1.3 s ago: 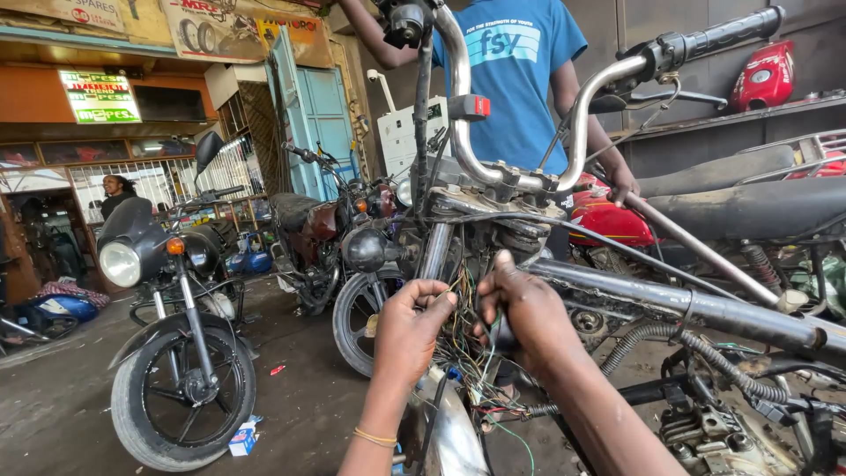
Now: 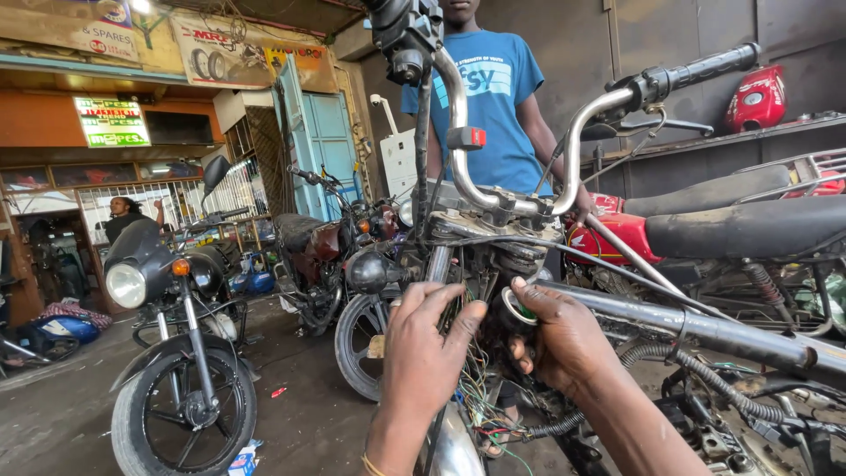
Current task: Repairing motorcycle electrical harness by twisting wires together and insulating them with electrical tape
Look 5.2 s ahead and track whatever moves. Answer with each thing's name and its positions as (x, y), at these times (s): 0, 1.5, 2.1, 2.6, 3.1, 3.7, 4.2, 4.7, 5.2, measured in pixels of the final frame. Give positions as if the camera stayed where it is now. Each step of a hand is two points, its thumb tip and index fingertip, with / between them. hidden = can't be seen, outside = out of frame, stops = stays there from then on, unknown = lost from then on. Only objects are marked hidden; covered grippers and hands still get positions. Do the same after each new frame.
black electrical tape roll with green core: (517, 308) (470, 307) (460, 318) (467, 326) (469, 325) (497, 309) (476, 316) (479, 323) (465, 351)
multicolored motorcycle wiring harness: (478, 377) (478, 377) (478, 377) (471, 382) (460, 390) (475, 383) (477, 387) (481, 391) (481, 394)
left hand: (479, 304)/(462, 287) (492, 320)/(475, 284) (486, 321)/(464, 292) (470, 299)/(451, 315) (446, 312)/(457, 321) (453, 334)/(458, 330) (440, 327)/(441, 302) (445, 328)/(455, 313) (446, 310)/(450, 331)
right hand: (511, 281)/(515, 305) (500, 307)/(503, 308) (499, 314)/(501, 310) (466, 327)/(469, 307) (481, 322)/(474, 304) (503, 297)/(499, 288) (481, 307)/(480, 294) (480, 309)/(478, 300) (473, 353)/(464, 326)

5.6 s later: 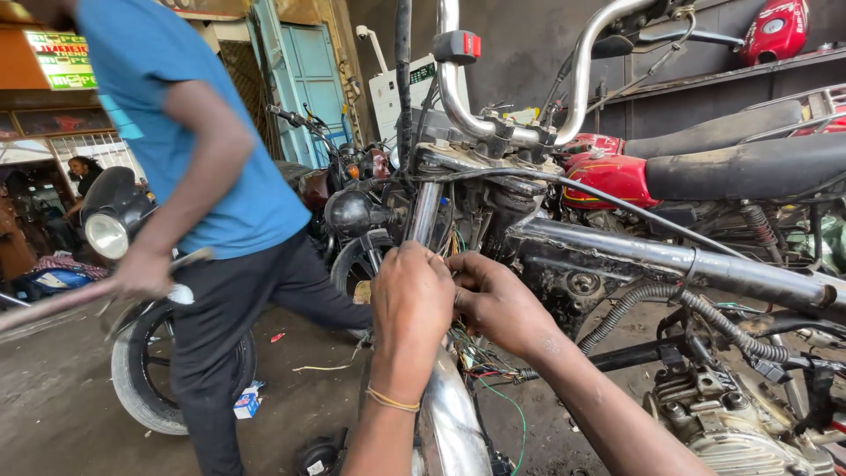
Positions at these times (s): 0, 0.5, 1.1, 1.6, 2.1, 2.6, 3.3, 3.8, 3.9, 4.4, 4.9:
black electrical tape roll with green core: (447, 280) (443, 261) (437, 239) (451, 227) (459, 262) (462, 277) (445, 227) (478, 255) (478, 265) (448, 278) (434, 242)
multicolored motorcycle wiring harness: (468, 346) (482, 356) (486, 350) (475, 334) (461, 325) (471, 318) (485, 325) (481, 321) (480, 321) (464, 318) (476, 323)
left hand: (426, 257)/(430, 263) (450, 252)/(444, 251) (453, 252)/(437, 259) (440, 261)/(435, 255) (428, 273)/(438, 277) (435, 265)/(435, 280) (455, 249)/(458, 267) (454, 268)/(458, 279) (454, 268)/(461, 283) (428, 265)/(435, 284) (446, 266)/(453, 280)
right hand: (440, 295)/(435, 273) (447, 265)/(454, 261) (462, 259)/(456, 231) (452, 243)/(454, 238) (454, 282)/(461, 267) (468, 257)/(467, 287) (451, 258)/(459, 247) (485, 213)/(462, 234) (463, 234)/(462, 241) (451, 271)/(452, 262) (467, 235)/(461, 219)

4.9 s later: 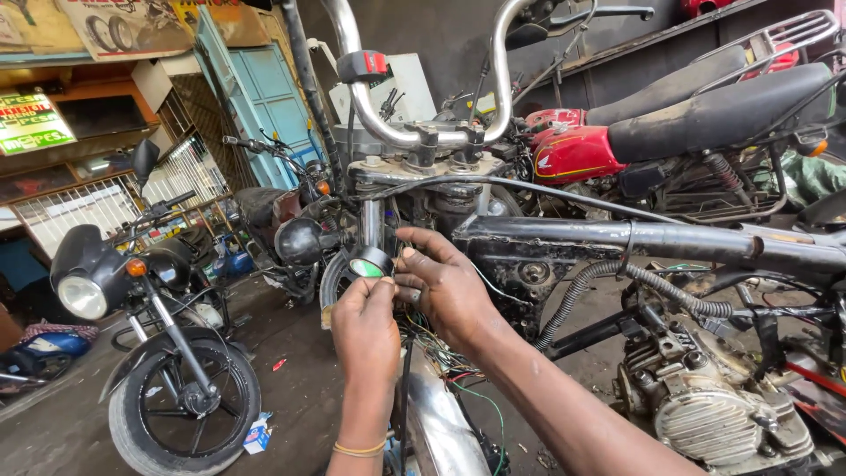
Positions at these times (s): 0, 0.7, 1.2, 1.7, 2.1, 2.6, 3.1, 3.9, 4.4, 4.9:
black electrical tape roll with green core: (370, 264) (405, 299) (394, 300) (371, 289) (385, 301) (418, 308) (405, 307) (407, 314) (400, 318) (404, 300)
multicolored motorcycle wiring harness: (426, 337) (409, 329) (419, 338) (416, 344) (414, 356) (404, 330) (413, 347) stops
left hand: (386, 286)/(395, 299) (374, 296)/(384, 309) (376, 301)/(389, 307) (390, 308)/(402, 315) (395, 331)/(406, 329) (395, 289)/(405, 297) (393, 281)/(389, 286) (385, 287)/(402, 303) (397, 282)/(394, 291) (396, 269)/(396, 283)
right hand: (402, 252)/(396, 235) (411, 278)/(405, 285) (407, 304)/(393, 280) (395, 275)/(383, 261) (374, 317)/(397, 289) (397, 323)/(412, 311) (398, 311)/(407, 314) (402, 299)/(416, 326) (393, 318)/(414, 332) (394, 319)/(412, 324)

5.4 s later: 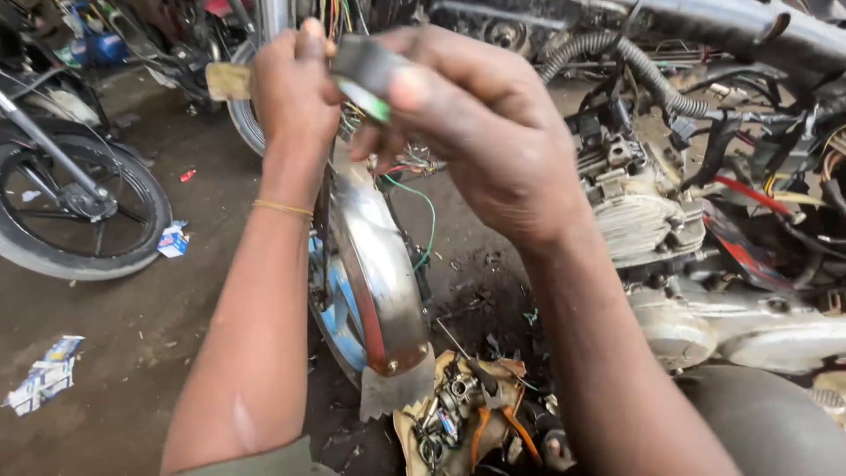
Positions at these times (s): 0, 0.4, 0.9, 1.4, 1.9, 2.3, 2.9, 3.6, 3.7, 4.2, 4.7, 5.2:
black electrical tape roll with green core: (366, 79) (486, 322) hidden hidden hidden hidden (446, 301) (479, 329) (481, 339) (496, 376) hidden hidden
multicolored motorcycle wiring harness: (370, 139) (390, 121) (397, 120) (381, 124) (363, 106) stops
thin black wire with small bulb socket: hidden hidden hidden hidden (423, 264) (351, 261) (400, 317) (419, 266) (411, 272) (373, 297) (246, 310) (335, 292)
short blue wire piece: hidden hidden hidden hidden (476, 266) hidden hidden hidden hidden (428, 322) stops
left hand: (312, 24)/(332, 55) (314, 72)/(336, 95) (295, 66)/(318, 88) (350, 70)/(369, 88) (449, 230)/(427, 260) (396, 264)/(389, 280) (413, 258)/(431, 281) (413, 255)/(387, 287) (404, 254)/(381, 283) (355, 246)/(339, 273) (230, 270)/(223, 304) (314, 249)/(339, 286)
right hand: (397, 90)/(390, 147) (480, 301)/(484, 308) (445, 437)/(457, 444) (473, 341)/(466, 353) (482, 278)/(497, 292) (345, 274)/(357, 286) (406, 263)/(419, 286) (428, 290)/(463, 307) (431, 299)/(466, 316) (443, 334)/(485, 360) unknown

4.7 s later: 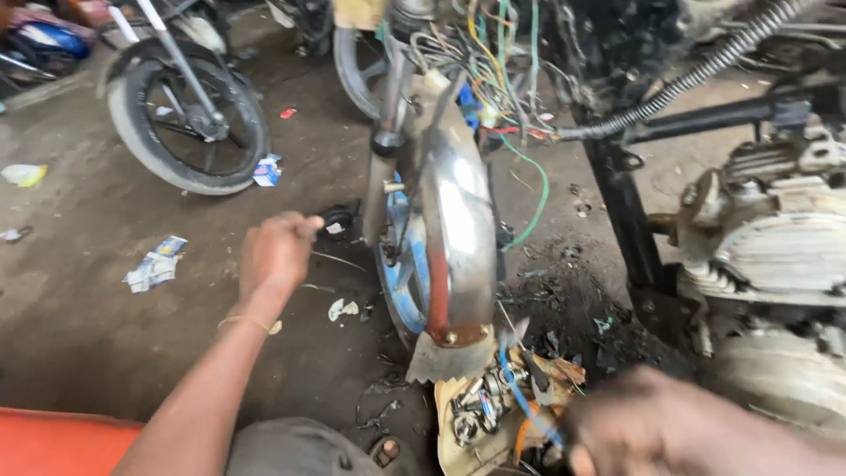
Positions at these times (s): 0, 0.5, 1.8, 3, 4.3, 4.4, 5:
black electrical tape roll with green core: hidden hidden (588, 322) (671, 250) outside (593, 4) outside
multicolored motorcycle wiring harness: (497, 77) (497, 77) (497, 77) (497, 77) (522, 5) (522, 7) (509, 50)
thin black wire with small bulb socket: (328, 259) (418, 264) (475, 298) (511, 297) outside outside hidden
short blue wire piece: (522, 323) (522, 319) (553, 256) hidden hidden hidden hidden
left hand: (320, 216)/(308, 248) (407, 214)/(422, 258) (488, 325)/(486, 306) (483, 313)/(514, 309) outside outside outside

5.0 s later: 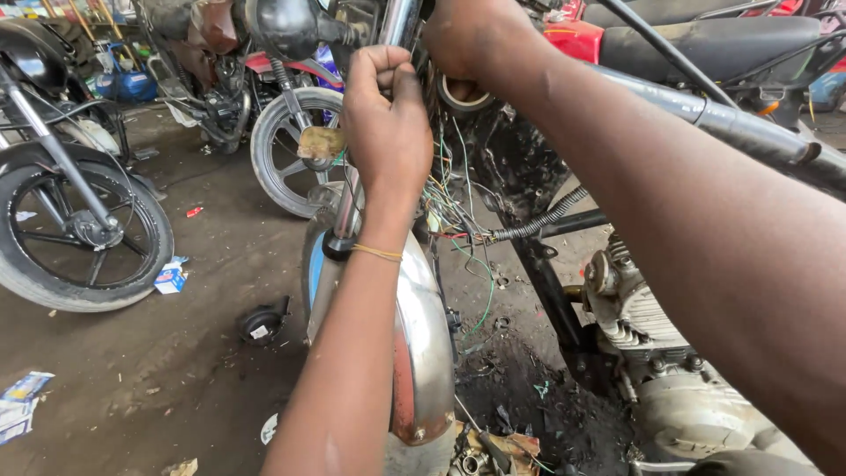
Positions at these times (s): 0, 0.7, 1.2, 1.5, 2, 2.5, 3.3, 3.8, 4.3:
black electrical tape roll with green core: (465, 91) (449, 129) hidden hidden hidden hidden (473, 100) (479, 108) (486, 117)
multicolored motorcycle wiring harness: (444, 178) (451, 183) (443, 193) (461, 174) (484, 181) (479, 207) (482, 218) (476, 216) (472, 195)
left hand: (403, 73)/(408, 61) (424, 71)/(428, 62) (415, 74)/(421, 64) (441, 85)/(445, 74) (454, 80)/(453, 77) (437, 74)/(439, 86) (434, 77)/(434, 83) (432, 83)/(428, 77) (424, 67)/(415, 65)
right hand: (472, 78)/(472, 61) (466, 54)/(452, 52) (478, 49)/(481, 51) (492, 35)/(497, 41) (491, 70)/(501, 70) (474, 60)/(472, 61) (473, 39)/(453, 43) (468, 53)/(461, 55) (496, 51)/(462, 28)

